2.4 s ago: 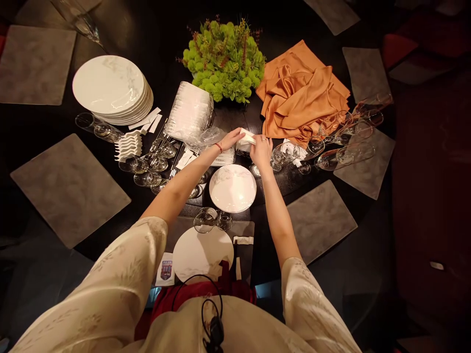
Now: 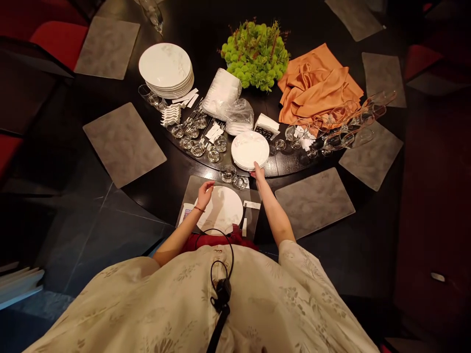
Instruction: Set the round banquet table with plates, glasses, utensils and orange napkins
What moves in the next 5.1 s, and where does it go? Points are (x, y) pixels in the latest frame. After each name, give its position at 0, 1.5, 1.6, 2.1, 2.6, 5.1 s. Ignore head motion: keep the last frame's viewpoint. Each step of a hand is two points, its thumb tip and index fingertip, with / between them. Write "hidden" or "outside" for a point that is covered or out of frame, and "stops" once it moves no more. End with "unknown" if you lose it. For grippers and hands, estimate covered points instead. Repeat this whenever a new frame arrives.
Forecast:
small white plate: (250, 149) (250, 149) (250, 149) (250, 149) (248, 145) (217, 214)
left hand: (212, 187)/(214, 184) (227, 181)/(228, 175) (217, 188)/(218, 182) (188, 214)/(187, 205) (176, 226)/(172, 218) unknown
right hand: (255, 163)/(255, 165) (245, 190)/(247, 181) (251, 206)/(251, 203) (243, 223)/(246, 224) (253, 155)/(256, 158) unknown

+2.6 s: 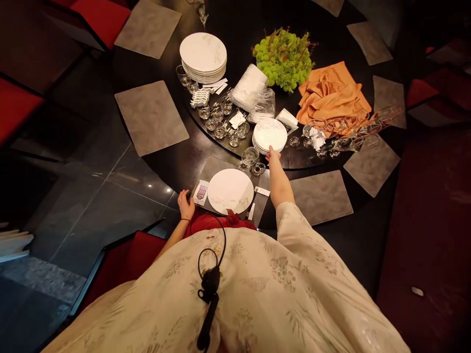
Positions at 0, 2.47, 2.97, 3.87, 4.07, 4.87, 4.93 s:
orange cloth napkin: (333, 104) hidden hidden (305, 190) (290, 227) (340, 263) (346, 268)
small white plate: (270, 134) (230, 195) stops

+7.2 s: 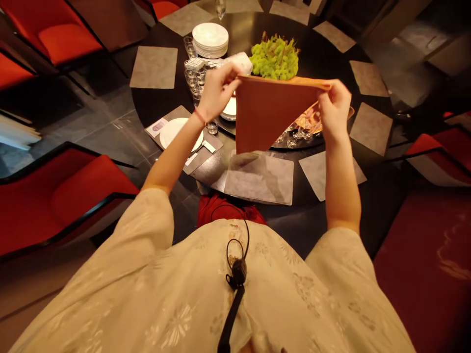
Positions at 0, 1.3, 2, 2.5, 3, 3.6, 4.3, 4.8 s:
orange cloth napkin: (266, 108) (238, 173) (236, 179) (235, 183) (239, 180) (249, 172) (252, 166) (281, 146)
left hand: (245, 82)/(242, 82) (224, 196)/(221, 196) (222, 188)/(219, 190) (220, 193)/(218, 194) (237, 191)/(234, 192) (217, 178)/(213, 178) (230, 158)/(228, 157) (229, 113)/(231, 117)
right hand: (310, 142)/(301, 145) (249, 197)/(251, 199) (249, 192)/(250, 196) (248, 197)/(250, 197) (231, 189)/(234, 191) (289, 163)/(288, 159) (244, 190)/(242, 187) (330, 200)/(325, 186)

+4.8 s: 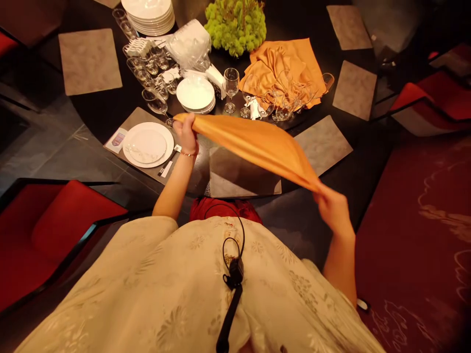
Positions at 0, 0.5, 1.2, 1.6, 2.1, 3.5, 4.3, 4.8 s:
orange cloth napkin: (254, 144) (236, 179) (228, 180) (231, 179) (231, 181) (233, 181) (234, 186) (235, 184)
left hand: (187, 116)/(191, 120) (194, 184)/(193, 184) (208, 197)/(214, 194) (210, 199)/(219, 198) (212, 198)/(218, 190) (194, 162)/(193, 163) (197, 181)/(198, 181) (208, 173)/(209, 172)

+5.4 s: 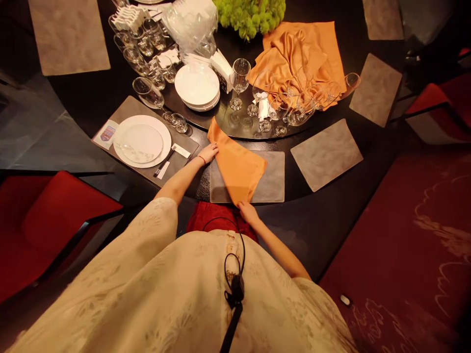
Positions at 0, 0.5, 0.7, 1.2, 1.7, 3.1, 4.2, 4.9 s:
orange cloth napkin: (238, 167) (233, 168) (233, 167) (233, 167) (232, 164) (230, 159) (230, 165) (242, 163)
left hand: (216, 153)/(220, 154) (222, 197)/(223, 196) (224, 196)/(222, 194) (221, 183)/(219, 183) (223, 189)/(224, 182) (217, 176)/(218, 175) (216, 166)/(217, 166) (227, 152)/(225, 154)
right hand: (241, 209)/(237, 209) (221, 196)/(217, 193) (227, 202)/(225, 195) (229, 199)/(225, 195) (227, 186)/(226, 187) (225, 182)/(222, 181) (222, 174)/(220, 169) (231, 158)/(231, 154)

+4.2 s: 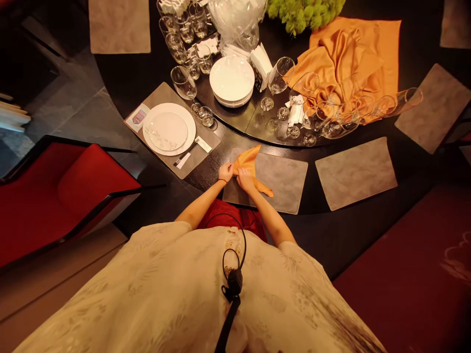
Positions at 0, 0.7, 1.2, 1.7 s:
orange cloth napkin: (248, 167) (260, 167) (270, 163) (264, 185)
left hand: (233, 165)/(234, 165) (247, 152)/(245, 154) (257, 157)/(262, 151) (245, 204)/(250, 199)
right hand: (238, 175)/(237, 168) (250, 160)/(251, 155) (267, 158)/(268, 150) (255, 204)/(246, 199)

